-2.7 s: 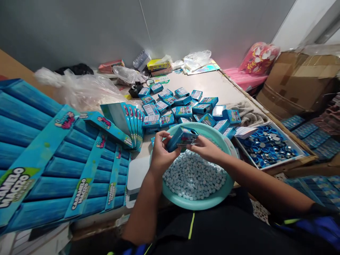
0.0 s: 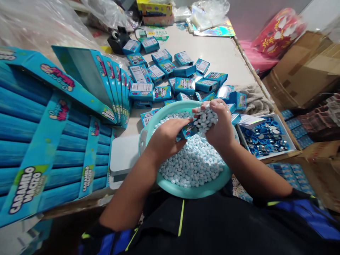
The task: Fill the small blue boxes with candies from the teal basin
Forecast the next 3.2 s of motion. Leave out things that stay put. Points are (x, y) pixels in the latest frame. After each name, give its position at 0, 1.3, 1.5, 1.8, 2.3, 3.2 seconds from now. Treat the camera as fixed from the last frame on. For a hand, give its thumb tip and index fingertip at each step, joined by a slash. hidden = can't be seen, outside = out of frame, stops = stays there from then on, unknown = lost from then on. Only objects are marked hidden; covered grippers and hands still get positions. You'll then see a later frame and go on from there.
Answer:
small blue candy box: (190, 130) hidden hidden hidden (183, 127) (185, 126)
left hand: (188, 137)/(194, 121) (204, 124)/(207, 122) (200, 124)/(191, 129) (198, 123)/(185, 128) (189, 135)/(188, 125) (190, 134)/(185, 123)
right hand: (210, 103)/(211, 109) (187, 125)/(183, 129) (184, 128)/(182, 135) (181, 131)/(179, 133) (203, 111)/(190, 111) (198, 110)/(179, 112)

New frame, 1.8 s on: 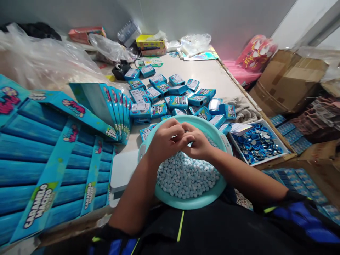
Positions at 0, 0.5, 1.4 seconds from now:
left hand: (190, 136)/(180, 141) (185, 147)/(184, 137) (186, 146)/(181, 136)
right hand: (177, 143)/(176, 145) (194, 124)/(183, 125) (189, 124)/(174, 127)

